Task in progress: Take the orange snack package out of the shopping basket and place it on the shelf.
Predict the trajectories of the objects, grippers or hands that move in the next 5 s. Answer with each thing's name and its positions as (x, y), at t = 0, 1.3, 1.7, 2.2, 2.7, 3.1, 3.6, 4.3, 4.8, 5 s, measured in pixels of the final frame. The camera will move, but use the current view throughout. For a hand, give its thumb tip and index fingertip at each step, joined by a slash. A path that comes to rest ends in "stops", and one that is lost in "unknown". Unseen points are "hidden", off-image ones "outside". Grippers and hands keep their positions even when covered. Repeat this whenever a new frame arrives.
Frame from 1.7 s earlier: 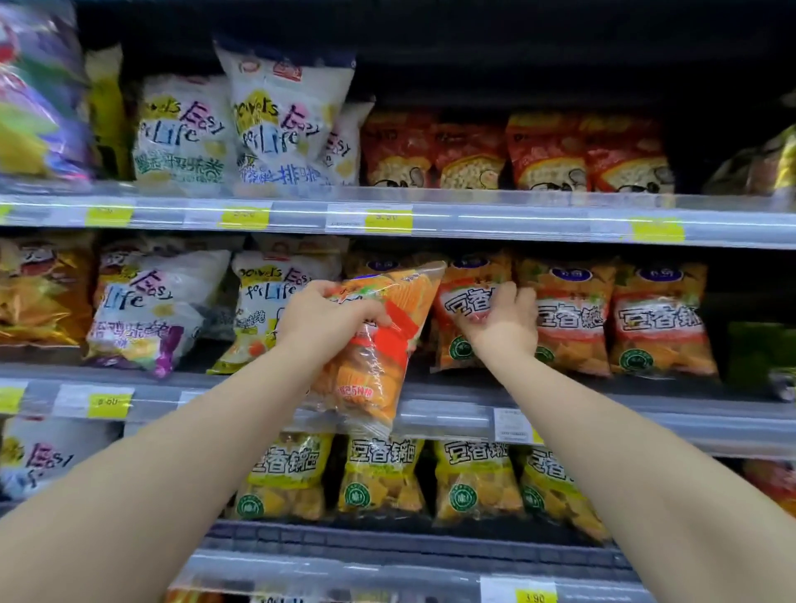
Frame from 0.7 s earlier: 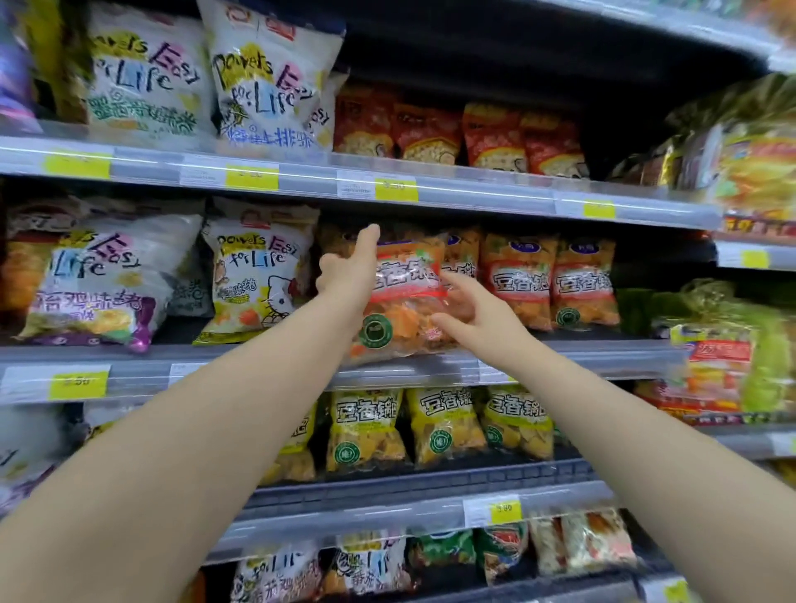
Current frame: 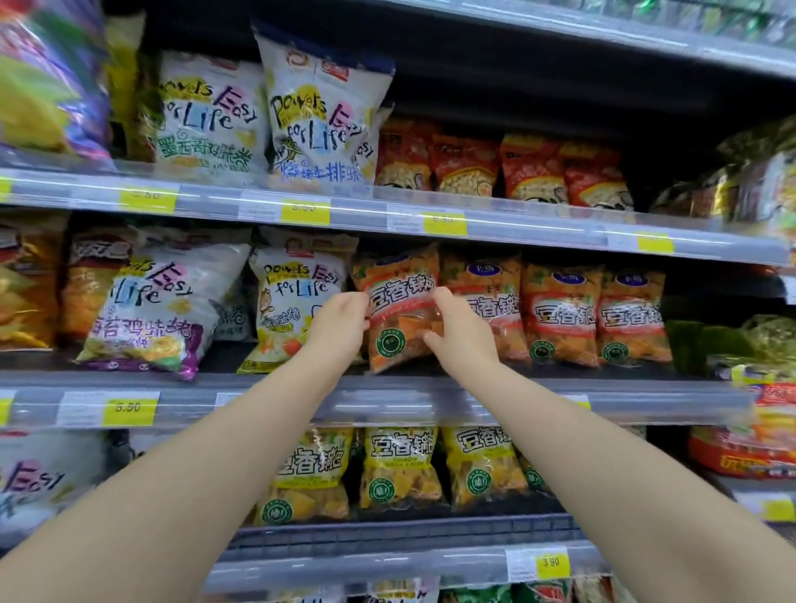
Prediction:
left hand: (369, 293)/(379, 301) outside outside outside outside outside outside outside outside outside
right hand: (419, 329)/(427, 294) outside outside outside outside outside outside outside outside outside

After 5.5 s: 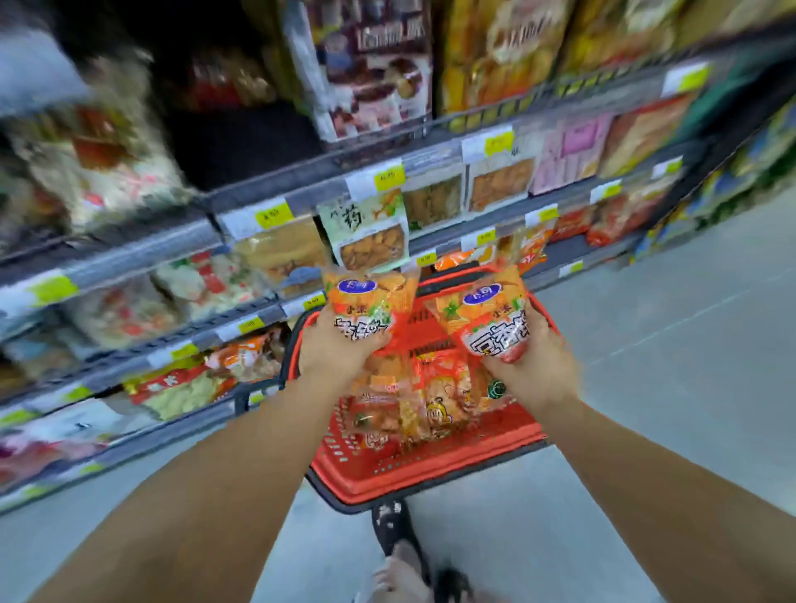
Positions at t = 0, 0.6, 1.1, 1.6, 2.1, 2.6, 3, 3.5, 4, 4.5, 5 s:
orange snack package: (371, 323) outside hidden hidden hidden hidden hidden hidden hidden hidden hidden
orange snack package: (491, 329) (573, 252) hidden hidden hidden hidden hidden hidden hidden hidden hidden
right hand: (484, 358)/(523, 307) (601, 401)/(774, 125) unknown

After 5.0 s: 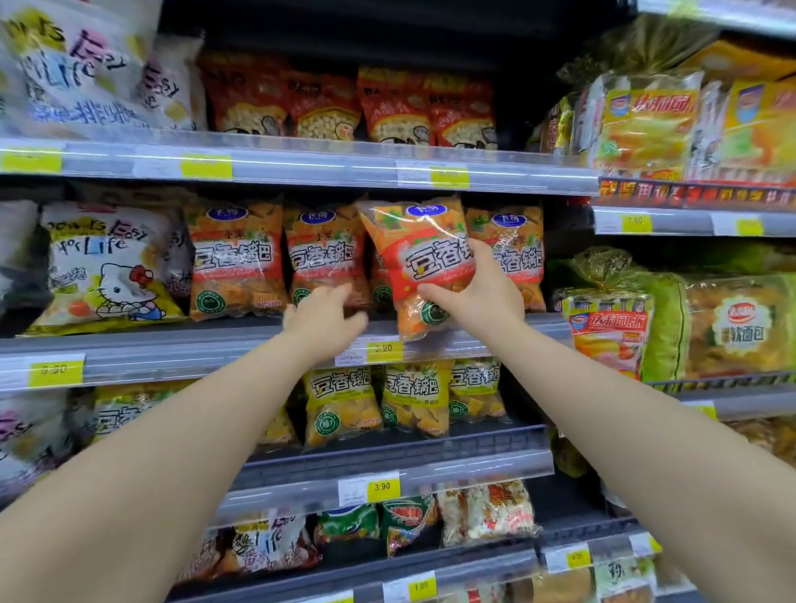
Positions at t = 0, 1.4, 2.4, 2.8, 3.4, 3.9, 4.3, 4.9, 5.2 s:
left hand: (366, 309)/(350, 287) (495, 528)/(499, 468) outside outside outside outside outside outside outside
right hand: (417, 282)/(463, 240) (568, 515)/(598, 467) outside outside outside outside outside outside outside

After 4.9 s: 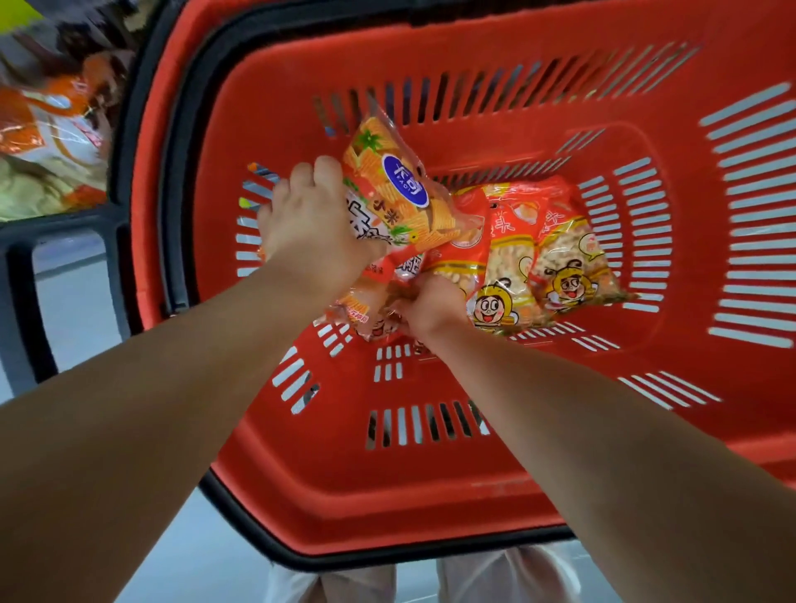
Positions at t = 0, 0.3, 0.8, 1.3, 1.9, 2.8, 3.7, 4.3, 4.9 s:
orange snack package: (371, 218) (365, 223) (374, 247) (335, 205) hidden hidden hidden hidden hidden
orange snack package: (400, 271) (457, 285) (502, 280) hidden hidden hidden hidden hidden hidden
left hand: (391, 242)/(331, 176) (389, 247)/(326, 186) (400, 272)/(343, 213) (419, 302)/(169, 109) unknown
right hand: (399, 300)/(401, 298) (502, 293)/(500, 293) (475, 319)/(522, 236) outside unknown

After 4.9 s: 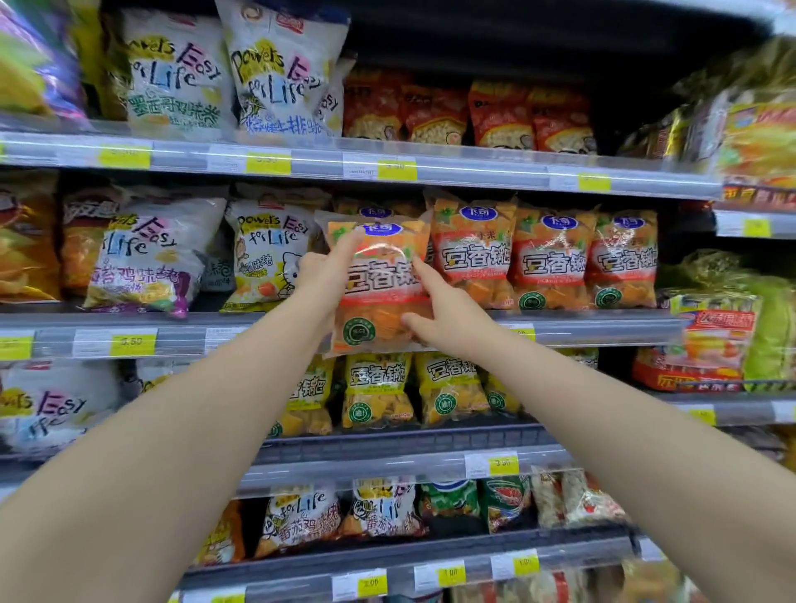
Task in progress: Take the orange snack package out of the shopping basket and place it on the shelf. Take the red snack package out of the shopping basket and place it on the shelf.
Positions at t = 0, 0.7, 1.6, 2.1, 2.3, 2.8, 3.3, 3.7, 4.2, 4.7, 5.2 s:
orange snack package: (377, 281) (372, 244) (402, 256) stops
left hand: (366, 229)/(343, 262) (304, 335)/(313, 308) (384, 332)/(386, 312) (583, 557)/(576, 515) outside outside outside outside outside outside outside
right hand: (396, 314)/(414, 250) (357, 277)/(390, 214) (434, 322)/(445, 288) (691, 598)/(701, 543) outside outside outside outside outside outside outside

